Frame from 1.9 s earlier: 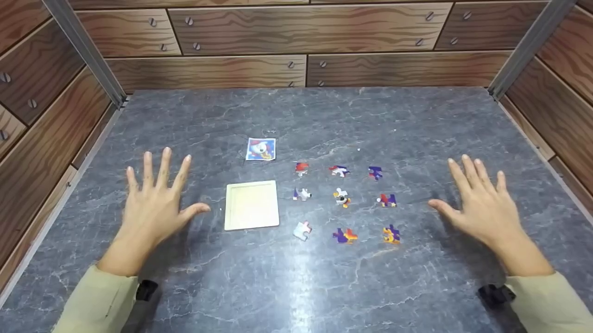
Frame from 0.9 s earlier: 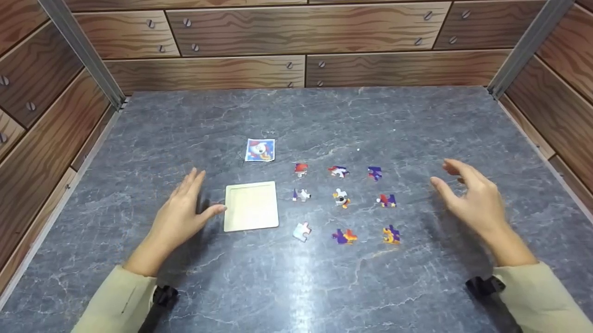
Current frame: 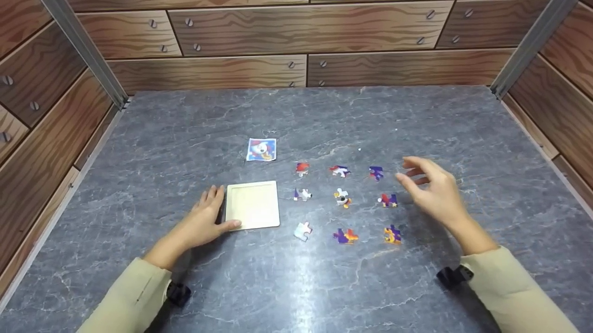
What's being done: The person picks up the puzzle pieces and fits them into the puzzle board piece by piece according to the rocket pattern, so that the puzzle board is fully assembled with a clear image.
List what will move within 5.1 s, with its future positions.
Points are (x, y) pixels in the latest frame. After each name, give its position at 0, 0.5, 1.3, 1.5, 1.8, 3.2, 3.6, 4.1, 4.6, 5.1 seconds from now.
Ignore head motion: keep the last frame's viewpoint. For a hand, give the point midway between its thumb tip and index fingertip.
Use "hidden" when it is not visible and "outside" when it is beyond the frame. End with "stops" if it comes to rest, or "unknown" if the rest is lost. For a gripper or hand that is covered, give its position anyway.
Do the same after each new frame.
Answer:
red corner puzzle piece: (302, 168) (302, 168) (302, 168) (302, 168) (302, 168) (301, 171) (301, 174) (298, 188) (302, 177) (305, 174)
right hand: (405, 173) (378, 173) (342, 169) (335, 168) (322, 167) (312, 177) stops

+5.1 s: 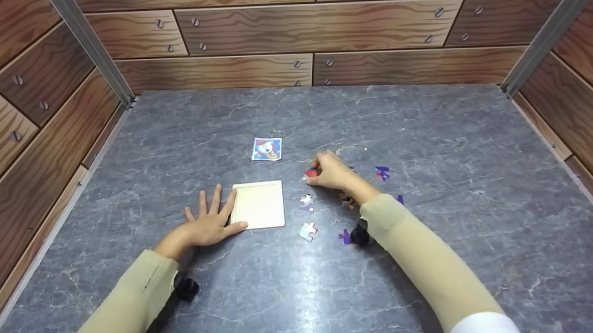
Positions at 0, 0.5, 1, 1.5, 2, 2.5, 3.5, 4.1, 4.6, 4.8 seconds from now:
red corner puzzle piece: (310, 174) (310, 174) (307, 177) (283, 180) (254, 188) (245, 197) (243, 193) stops
right hand: (318, 181) (320, 182) (320, 183) (294, 187) (267, 194) (260, 201) (256, 191) (286, 185) (320, 175) (332, 173)

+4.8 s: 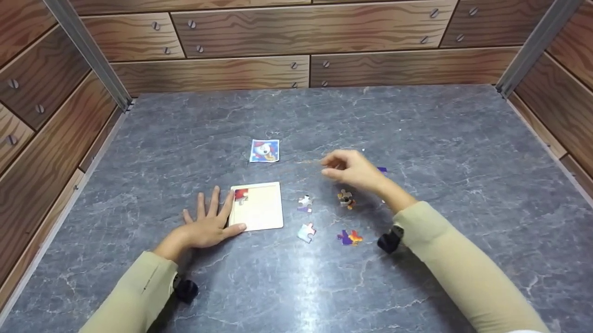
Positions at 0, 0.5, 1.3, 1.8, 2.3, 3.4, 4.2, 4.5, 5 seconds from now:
red, white and purple puzzle piece: (343, 172) (343, 172) (345, 171) (342, 174) (345, 173) (331, 169) (302, 175) (290, 178) (270, 183)
right hand: (329, 174) (352, 173) (355, 178) (354, 182) (355, 181) (343, 178) (316, 184) (304, 186) (286, 190)

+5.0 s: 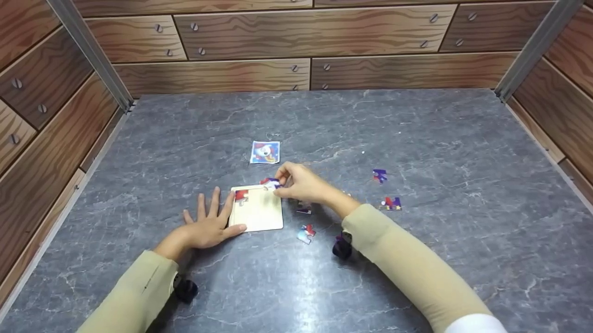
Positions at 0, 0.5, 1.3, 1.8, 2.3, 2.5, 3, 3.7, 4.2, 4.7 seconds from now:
red, white and purple puzzle piece: (271, 184) (258, 189) (254, 195) stops
right hand: (286, 192) (274, 195) (271, 199) (270, 198) (265, 202) (266, 201) (283, 192) (321, 181) (348, 177) (377, 175)

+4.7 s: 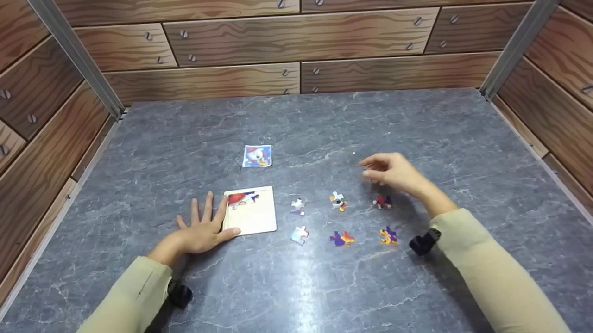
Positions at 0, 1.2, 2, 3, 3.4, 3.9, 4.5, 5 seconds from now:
purple corner puzzle piece: hidden (371, 175) (373, 176) (366, 176) (353, 178) (332, 183) (305, 184) (281, 191)
right hand: (368, 175) (381, 180) (381, 181) (375, 183) (362, 185) (342, 190) (317, 191) (294, 196)

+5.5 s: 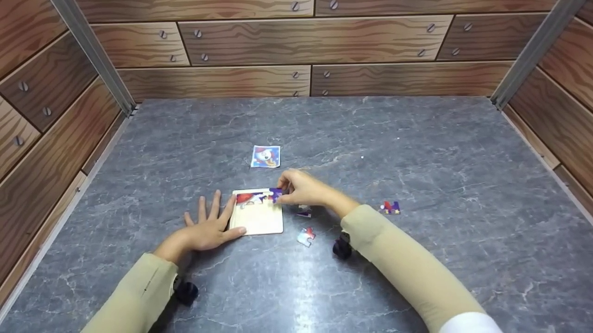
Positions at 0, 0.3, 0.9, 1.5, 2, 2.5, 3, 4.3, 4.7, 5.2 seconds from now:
right hand: (288, 200) (285, 200) (283, 202) (280, 202) (283, 203) (286, 199) (301, 196) (318, 211) stops

